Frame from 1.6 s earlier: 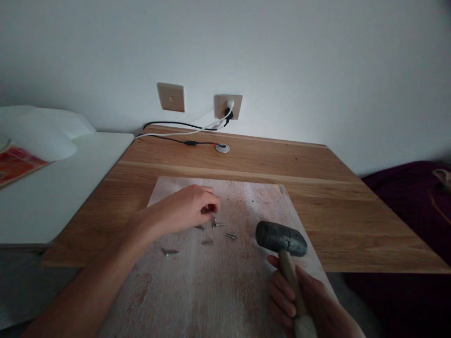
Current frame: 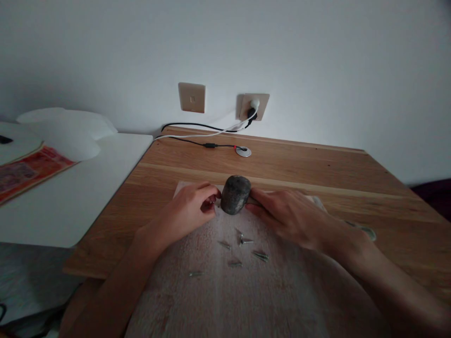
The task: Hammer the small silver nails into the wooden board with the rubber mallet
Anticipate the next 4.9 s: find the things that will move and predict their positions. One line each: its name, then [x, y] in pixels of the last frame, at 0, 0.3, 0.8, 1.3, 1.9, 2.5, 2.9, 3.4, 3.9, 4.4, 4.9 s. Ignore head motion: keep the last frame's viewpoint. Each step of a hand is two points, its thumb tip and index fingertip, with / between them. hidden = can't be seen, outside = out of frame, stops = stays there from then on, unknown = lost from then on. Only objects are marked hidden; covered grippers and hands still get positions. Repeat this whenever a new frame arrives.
small silver nail: [216, 203] [217, 204] [212, 201] [213, 198] [212, 198] [208, 202] [207, 201] stops
left hand: [209, 206]/[219, 206] [209, 204]/[220, 204] [209, 203]/[213, 200] [206, 199]/[208, 202] [206, 200]/[209, 203] [201, 207]/[212, 206] [202, 197]/[208, 199] [206, 200]/[211, 203] [204, 199]/[210, 201] [207, 200]/[209, 201] [208, 201]/[208, 201]
right hand: [248, 206]/[252, 210] [250, 205]/[256, 211] [250, 200]/[255, 207] [250, 200]/[254, 207] [251, 199]/[250, 197] [251, 200]/[257, 206] stops

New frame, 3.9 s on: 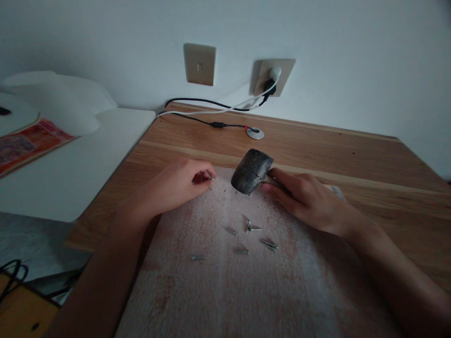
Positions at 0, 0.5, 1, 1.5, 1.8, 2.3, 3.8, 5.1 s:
left hand: [209, 182]/[215, 184] [211, 183]/[214, 184] [213, 184]/[212, 184] [212, 183]/[212, 185] [211, 184]/[211, 186] [212, 185]/[207, 189] [211, 190]/[213, 190] [208, 191]/[219, 180]

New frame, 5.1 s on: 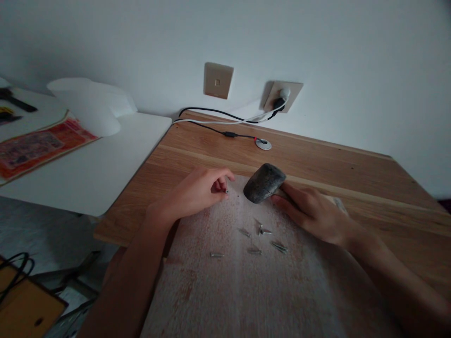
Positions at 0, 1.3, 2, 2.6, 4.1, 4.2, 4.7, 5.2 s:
black rubber mallet with wooden handle: [266, 184] [259, 175] [250, 182] [263, 180] [257, 173] [242, 183] [256, 183] [270, 163]
left hand: [224, 195]/[234, 185] [223, 194]/[241, 172] [222, 194]/[237, 171] [221, 193]/[239, 172] [226, 195]/[227, 193] stops
right hand: [272, 197]/[278, 204] [256, 194]/[260, 201] [255, 197]/[260, 204] [266, 197]/[273, 208] [254, 193]/[267, 207] [247, 197]/[256, 208] [256, 196]/[268, 209] [261, 187]/[277, 203]

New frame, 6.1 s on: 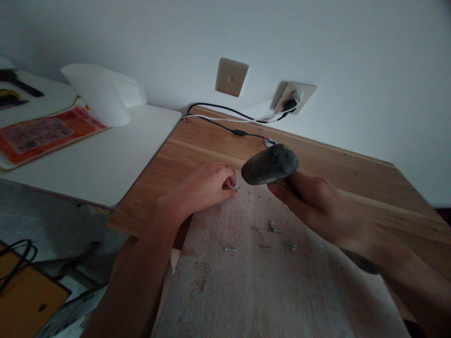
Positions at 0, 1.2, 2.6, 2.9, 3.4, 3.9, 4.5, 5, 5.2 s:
black rubber mallet with wooden handle: [272, 167] [266, 175] [258, 181] [265, 177] [262, 179] [288, 189] [293, 190] stops
small silver nail: [230, 249] [230, 249] [230, 249] [230, 249] [230, 249] [234, 243] [239, 236] [251, 195] [255, 182]
left hand: [234, 193]/[234, 190] [227, 190]/[229, 181] [218, 176]/[225, 176] [210, 159]/[216, 160] [220, 164]/[224, 166] [240, 241]/[239, 241] [229, 233]/[231, 241] [247, 182]/[254, 182] [248, 184]/[257, 187]
right hand: [272, 185]/[283, 197] [268, 190]/[277, 201] [265, 193]/[276, 204] [266, 192]/[278, 204] [268, 193]/[279, 205] [291, 201]/[299, 212] [293, 204]/[300, 215] stops

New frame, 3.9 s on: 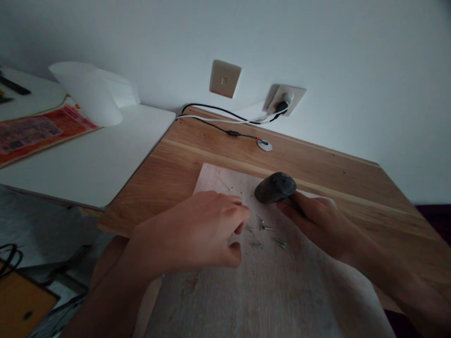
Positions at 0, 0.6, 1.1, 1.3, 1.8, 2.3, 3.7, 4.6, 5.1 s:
small silver nail: [225, 242] [229, 236] [242, 196] [246, 183] [242, 190] [245, 190] [242, 189] stops
left hand: [230, 240]/[229, 240] [220, 233]/[221, 240] [238, 183]/[244, 183] [239, 184]/[247, 187] [235, 190]/[244, 195] [239, 192]/[249, 194] [240, 194]/[240, 194] [239, 192]/[240, 193] [237, 192]/[240, 193]

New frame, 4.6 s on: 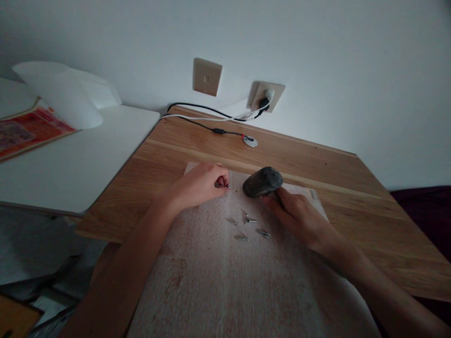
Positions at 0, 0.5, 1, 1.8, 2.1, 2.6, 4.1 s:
black rubber mallet with wooden handle: [264, 183] [265, 183] [265, 183] [256, 172] [254, 175] [262, 186] [255, 185]
right hand: [266, 197]/[270, 205] [266, 197]/[270, 206] [266, 197]/[269, 205] [256, 188]/[265, 199] [255, 191]/[264, 202] [264, 199]/[272, 210] [258, 197]/[267, 206]

